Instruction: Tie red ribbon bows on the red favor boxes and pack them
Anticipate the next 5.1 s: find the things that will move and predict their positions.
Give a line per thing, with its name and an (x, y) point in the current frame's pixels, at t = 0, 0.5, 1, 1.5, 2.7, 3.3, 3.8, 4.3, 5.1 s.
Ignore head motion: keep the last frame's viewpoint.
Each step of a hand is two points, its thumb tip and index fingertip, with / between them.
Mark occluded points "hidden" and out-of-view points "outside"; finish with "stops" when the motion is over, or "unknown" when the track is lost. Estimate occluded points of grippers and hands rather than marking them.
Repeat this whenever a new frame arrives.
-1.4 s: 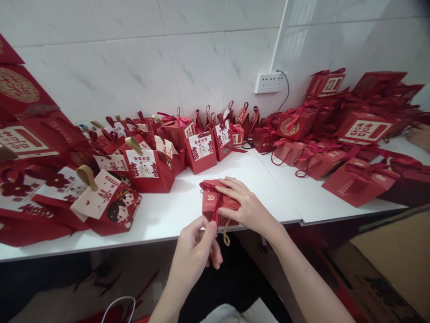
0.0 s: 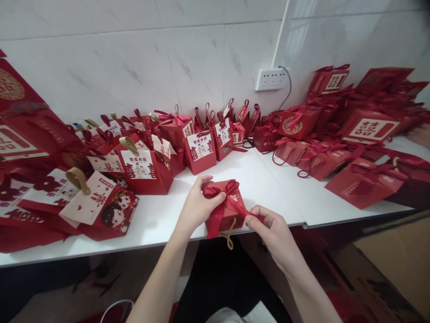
left hand: (223, 192)/(213, 179) (205, 189)/(205, 183) (216, 186)/(211, 188) (210, 187)/(207, 188) (210, 185)/(202, 202) (208, 189)/(200, 203) (208, 190)/(200, 205) (206, 191)/(200, 205) (206, 188)/(201, 198)
right hand: (245, 213)/(253, 225) (262, 192)/(260, 192) (238, 180)/(233, 180) (233, 178)/(232, 189) (235, 174)/(245, 195) (235, 189)/(237, 197) (231, 187)/(236, 195) (238, 194)/(235, 188) (204, 230)/(205, 198)

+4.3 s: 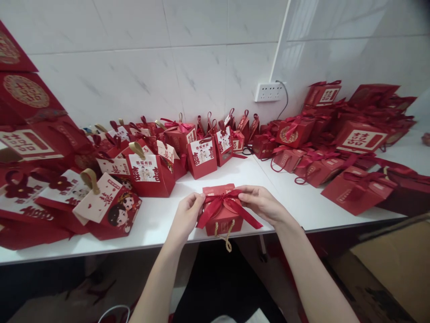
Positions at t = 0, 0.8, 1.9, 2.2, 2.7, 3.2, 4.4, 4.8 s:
left hand: (208, 193)/(201, 207) (207, 190)/(203, 200) (223, 196)/(215, 186) (223, 196)/(215, 186) (222, 197)/(222, 197) (223, 195)/(224, 196) (223, 195)/(224, 198) (211, 190)/(203, 186)
right hand: (237, 197)/(234, 192) (205, 229)/(206, 200) (217, 233)/(208, 237) (237, 185)/(235, 187) (235, 188)/(230, 183) (237, 190)/(229, 183) (235, 190)/(228, 192) (228, 185)/(233, 193)

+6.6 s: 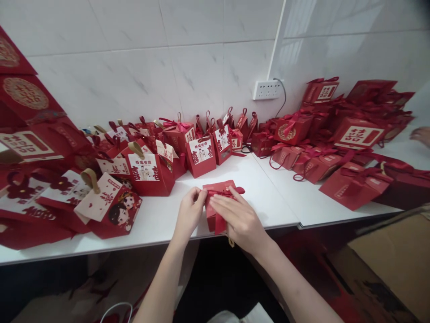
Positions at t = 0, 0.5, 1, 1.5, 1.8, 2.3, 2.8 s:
red favor box with ribbon bow and gold rope handles: (221, 206) (223, 204) (225, 209) (229, 209) (250, 219) (289, 237) (288, 242)
left hand: (207, 189)/(202, 201) (223, 189)/(212, 181) (222, 191)/(213, 181) (212, 193)/(208, 202) (232, 205)/(232, 207) (320, 295)/(337, 297) (247, 213)/(248, 213)
right hand: (223, 213)/(207, 205) (222, 255)/(207, 236) (238, 228)/(244, 182) (236, 230)/(245, 179) (253, 242)/(276, 187) (284, 259)/(345, 214) (285, 265)/(349, 219)

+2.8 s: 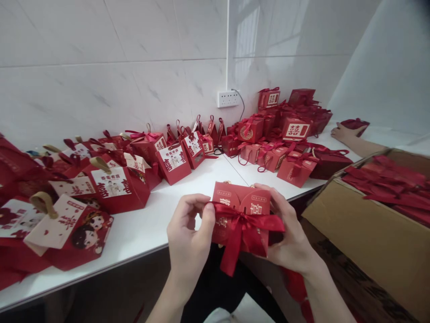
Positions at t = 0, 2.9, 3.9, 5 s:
red favor box with ribbon bow and gold rope handles: (241, 218) (255, 216) (248, 219) (258, 221)
left hand: (208, 203)/(209, 202) (226, 205)/(225, 210) (237, 229)/(250, 224) (268, 244)/(291, 248)
right hand: (246, 239)/(272, 189) (258, 231)/(280, 191) (249, 247)/(275, 193) (279, 232)/(276, 195)

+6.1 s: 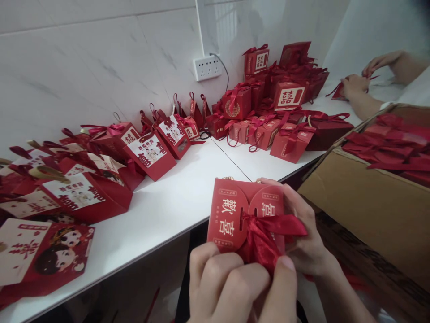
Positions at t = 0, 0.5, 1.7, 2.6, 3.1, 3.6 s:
red favor box with ribbon bow and gold rope handles: (246, 223) (249, 222) (264, 220) (348, 176) (405, 184) outside
left hand: (255, 254)/(287, 262) (251, 254)/(280, 259) (294, 264)/(311, 268) (256, 205)/(245, 219) (280, 217)/(267, 228) (302, 220)/(293, 225)
right hand: (265, 239)/(268, 185) (260, 252)/(268, 186) (271, 250)/(310, 189) (418, 189)/(356, 169) outside/(397, 185) outside

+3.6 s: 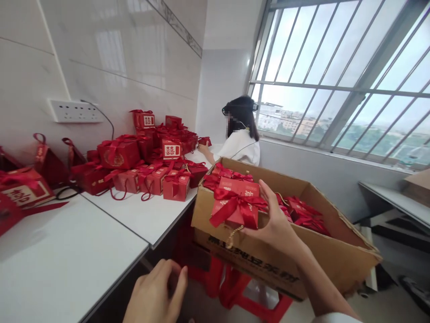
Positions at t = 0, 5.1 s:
right hand: (240, 228)/(258, 181) outside

